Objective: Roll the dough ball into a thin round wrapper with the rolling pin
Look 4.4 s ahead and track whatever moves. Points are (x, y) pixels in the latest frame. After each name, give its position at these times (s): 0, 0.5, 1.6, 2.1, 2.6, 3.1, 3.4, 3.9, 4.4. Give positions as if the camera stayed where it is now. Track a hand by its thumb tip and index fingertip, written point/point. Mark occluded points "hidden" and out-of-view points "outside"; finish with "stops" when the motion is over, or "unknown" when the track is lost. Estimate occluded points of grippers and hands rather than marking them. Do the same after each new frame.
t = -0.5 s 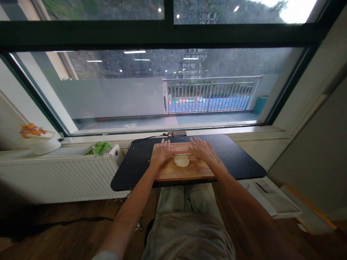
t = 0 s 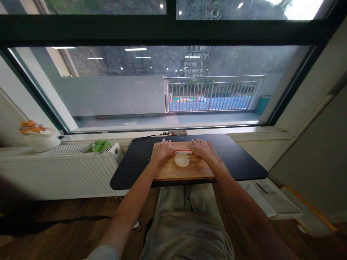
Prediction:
wooden rolling pin with red label: (183, 152) (183, 157) (183, 160) (181, 153) (182, 155) (190, 136) (187, 136) (188, 134) (189, 132)
pale flattened dough: (182, 161) (182, 161) (182, 161) (182, 161) (182, 161) (182, 159) (184, 158) (180, 150) (183, 152)
right hand: (192, 147)/(190, 141) (195, 155)/(193, 152) (195, 154)/(195, 149) (192, 148)/(188, 142) (191, 154)/(188, 153) (196, 146)/(195, 143) (196, 146)/(195, 141) (195, 145)/(194, 142) (187, 145)/(189, 146)

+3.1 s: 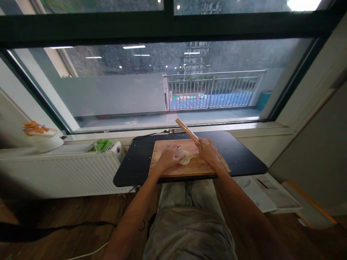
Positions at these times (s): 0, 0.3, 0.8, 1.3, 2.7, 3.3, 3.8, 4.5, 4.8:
wooden rolling pin with red label: (190, 134) (188, 134) (189, 132) (189, 130) (186, 130) (186, 131) (182, 141) (188, 141) (182, 141)
pale flattened dough: (183, 157) (185, 155) (181, 148) (183, 150) (186, 150) (185, 150) (181, 151) stops
left hand: (181, 153)/(180, 148) (189, 163)/(188, 149) (184, 144)/(182, 144) (183, 147)/(183, 145) (186, 147)/(187, 145) (189, 150)/(189, 149) (186, 152)/(184, 156) (188, 150)/(186, 154) (186, 151)/(183, 156)
right hand: (197, 143)/(196, 140) (196, 143)/(195, 138) (196, 142)/(194, 139) (187, 142)/(190, 143) (187, 141)/(190, 143) (188, 140)/(188, 143) (187, 154)/(186, 141) (191, 152)/(190, 139) (186, 152)/(187, 139)

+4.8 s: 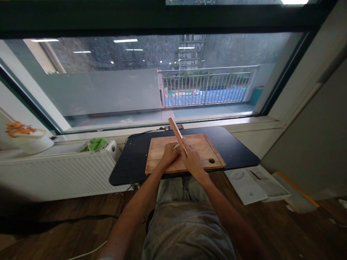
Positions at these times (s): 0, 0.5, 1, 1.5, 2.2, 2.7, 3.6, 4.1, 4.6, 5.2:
wooden rolling pin with red label: (178, 137) (179, 137) (186, 134) (184, 137) (182, 133) (179, 132) (176, 136) (180, 134) (182, 145) (183, 149)
pale flattened dough: (177, 147) (177, 147) (182, 151) (181, 153) (180, 153) (179, 153) (180, 158) (182, 153) stops
left hand: (182, 147)/(179, 152) (181, 144)/(178, 152) (185, 144)/(183, 144) (184, 145)/(184, 146) (182, 147)/(181, 147) (181, 146)/(178, 146) (182, 151)/(181, 153) (178, 147)/(179, 147) (166, 137)/(168, 139) (174, 148)/(172, 138)
right hand: (182, 148)/(183, 135) (182, 147)/(182, 136) (189, 142)/(187, 135) (186, 147)/(186, 139) (182, 145)/(183, 137) (181, 146)/(182, 138) (181, 150)/(181, 143) (184, 142)/(183, 140) (190, 150)/(187, 148) (195, 142)/(194, 143)

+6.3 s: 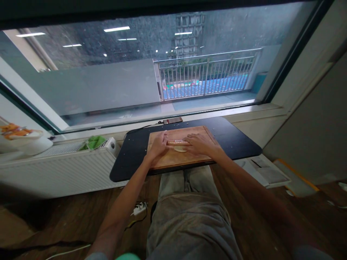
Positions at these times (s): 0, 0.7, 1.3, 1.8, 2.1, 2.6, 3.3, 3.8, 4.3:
wooden rolling pin with red label: (180, 142) (175, 132) (181, 146) (184, 150) (184, 148) (183, 144) (184, 140) (185, 145) (184, 146)
left hand: (165, 136)/(167, 131) (183, 149)/(177, 147) (169, 141)/(172, 138) (172, 144)/(170, 133) (172, 145)/(169, 134) (171, 142)/(168, 130) (169, 129)/(170, 124) (175, 140)/(174, 132) (174, 140)/(172, 133)
right hand: (185, 146)/(183, 142) (181, 140)/(176, 137) (187, 145)/(184, 144) (192, 142)/(193, 140) (192, 141)/(189, 139) (189, 129)/(192, 130) (190, 122)/(192, 125) (194, 135)/(192, 135) (193, 133)/(195, 132)

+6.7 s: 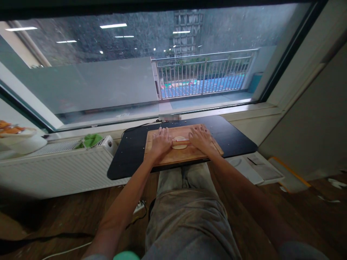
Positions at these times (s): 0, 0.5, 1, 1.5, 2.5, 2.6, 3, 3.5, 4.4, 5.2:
wooden rolling pin with red label: (181, 142) (183, 139) (183, 141) (181, 146) (179, 137) (179, 137) (178, 136) (178, 136) (179, 140) (179, 144)
right hand: (191, 133)/(191, 131) (193, 127)/(194, 127) (198, 137)/(195, 137) (195, 138)/(193, 137) unknown

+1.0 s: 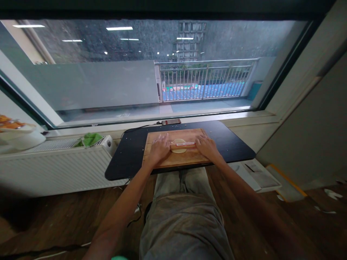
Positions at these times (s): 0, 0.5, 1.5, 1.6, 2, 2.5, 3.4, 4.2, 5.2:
wooden rolling pin with red label: (183, 145) (180, 149) (178, 140) (178, 140) (178, 140) (178, 139) (179, 144) (179, 147) (178, 143)

